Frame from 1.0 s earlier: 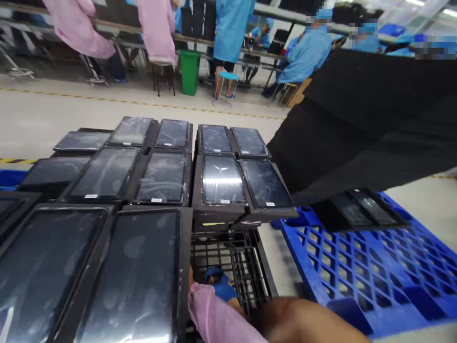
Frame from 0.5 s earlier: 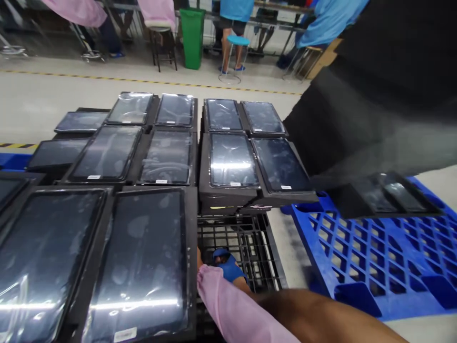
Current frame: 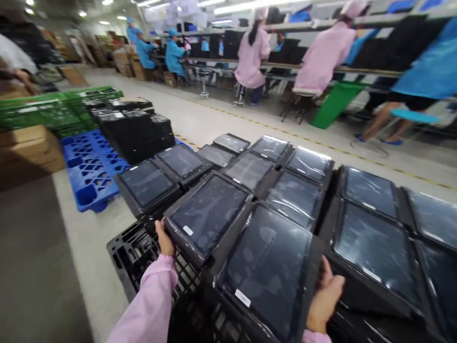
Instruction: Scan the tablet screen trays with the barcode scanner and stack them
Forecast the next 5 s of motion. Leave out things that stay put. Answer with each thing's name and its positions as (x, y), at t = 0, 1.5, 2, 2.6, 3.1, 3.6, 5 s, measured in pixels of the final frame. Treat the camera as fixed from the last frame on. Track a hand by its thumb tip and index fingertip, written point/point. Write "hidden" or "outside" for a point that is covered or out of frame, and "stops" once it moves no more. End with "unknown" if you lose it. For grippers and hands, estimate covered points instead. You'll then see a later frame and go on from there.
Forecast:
left hand: (153, 219)/(168, 210) (202, 289)/(199, 278) (197, 286)/(194, 275) (192, 281)/(189, 270) (189, 277)/(189, 266) (189, 276)/(186, 263) (173, 218)/(167, 208)

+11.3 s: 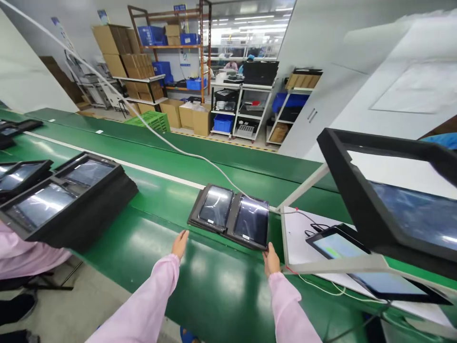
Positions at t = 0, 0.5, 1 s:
black foam tray with two tablet screens: (232, 216) (230, 208) (213, 226)
left hand: (189, 230)/(188, 230) (196, 200)/(201, 208) (177, 217)/(179, 221)
right hand: (269, 241)/(265, 242) (262, 221)/(253, 220) (249, 245)/(241, 241)

